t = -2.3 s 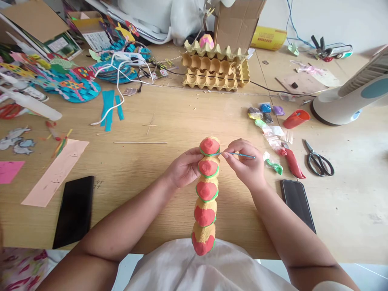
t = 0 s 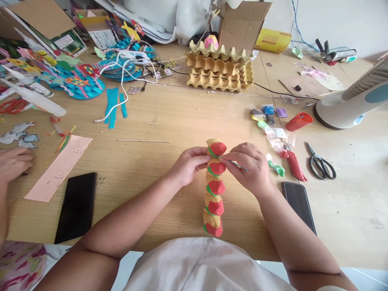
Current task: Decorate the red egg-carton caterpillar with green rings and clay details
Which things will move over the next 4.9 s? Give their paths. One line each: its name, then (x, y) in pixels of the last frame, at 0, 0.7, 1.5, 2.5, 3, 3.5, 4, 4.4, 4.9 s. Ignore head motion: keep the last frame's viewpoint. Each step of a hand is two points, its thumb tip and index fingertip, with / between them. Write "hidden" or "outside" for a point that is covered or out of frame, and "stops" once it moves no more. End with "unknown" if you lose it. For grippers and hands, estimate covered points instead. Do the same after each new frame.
thin blue sculpting tool: (236, 165) (235, 164) (234, 163) (234, 165) (234, 164) (236, 165) (234, 163) (243, 156) (238, 158)
right hand: (223, 158)/(222, 160) (223, 156)/(222, 160) (223, 157)/(222, 162) (224, 157)/(222, 161) (224, 156)/(223, 162) (225, 158)/(224, 163) (225, 157)/(223, 161) (230, 153)/(232, 158) (225, 154)/(227, 159)

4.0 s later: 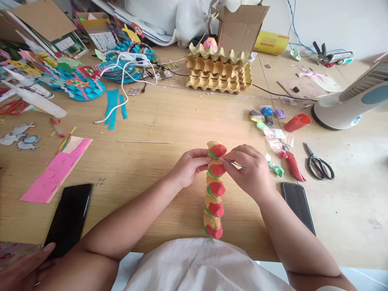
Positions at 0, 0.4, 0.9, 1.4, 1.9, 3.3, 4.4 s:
red egg-carton caterpillar: (215, 191) (211, 188) (208, 191) (209, 192) (209, 193) (206, 194) (205, 194)
thin blue sculpting tool: (233, 163) (242, 157) (237, 159) (238, 162) (236, 162) (239, 159) (238, 159)
right hand: (224, 158)/(222, 162) (229, 154)/(231, 159) (225, 155)/(227, 160) (222, 157)/(223, 161) (221, 157)/(223, 159) (223, 156)/(225, 158) (225, 156)/(227, 159)

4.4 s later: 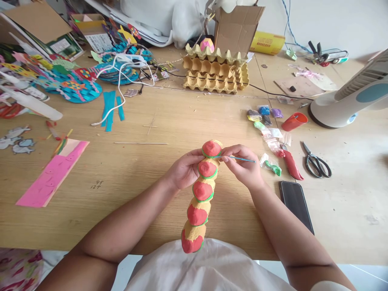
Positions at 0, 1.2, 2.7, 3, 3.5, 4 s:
red egg-carton caterpillar: (203, 194) (203, 196) (208, 191) stops

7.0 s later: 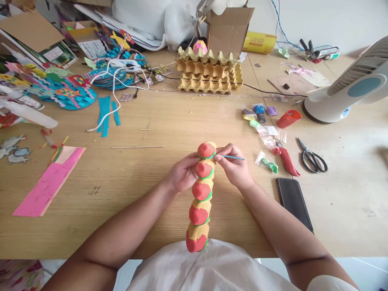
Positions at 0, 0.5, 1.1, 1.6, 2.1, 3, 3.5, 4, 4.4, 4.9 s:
red egg-carton caterpillar: (202, 194) (202, 195) (202, 193) (202, 194) (203, 195) (208, 189) (213, 192) stops
left hand: (202, 157)/(204, 152) (203, 158)/(205, 153) (204, 158)/(207, 153) (203, 158)/(207, 153) (204, 158)/(208, 155) (205, 158)/(207, 153) (209, 161)/(211, 158) stops

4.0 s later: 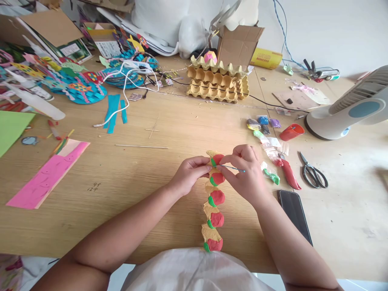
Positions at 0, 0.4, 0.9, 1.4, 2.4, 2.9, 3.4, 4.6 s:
red egg-carton caterpillar: (215, 199) (215, 201) (215, 200) (215, 200) (215, 200) (215, 201) (207, 190) (211, 196)
thin blue sculpting tool: (231, 168) (233, 168) (233, 168) (233, 168) (235, 164) (236, 164) (237, 162) (235, 173)
left hand: (214, 167)/(214, 164) (214, 168)/(216, 164) (214, 168)/(216, 165) (213, 167)/(216, 164) (214, 168)/(216, 166) (215, 168)/(216, 166) (206, 158)/(209, 154) (209, 160)/(213, 155)

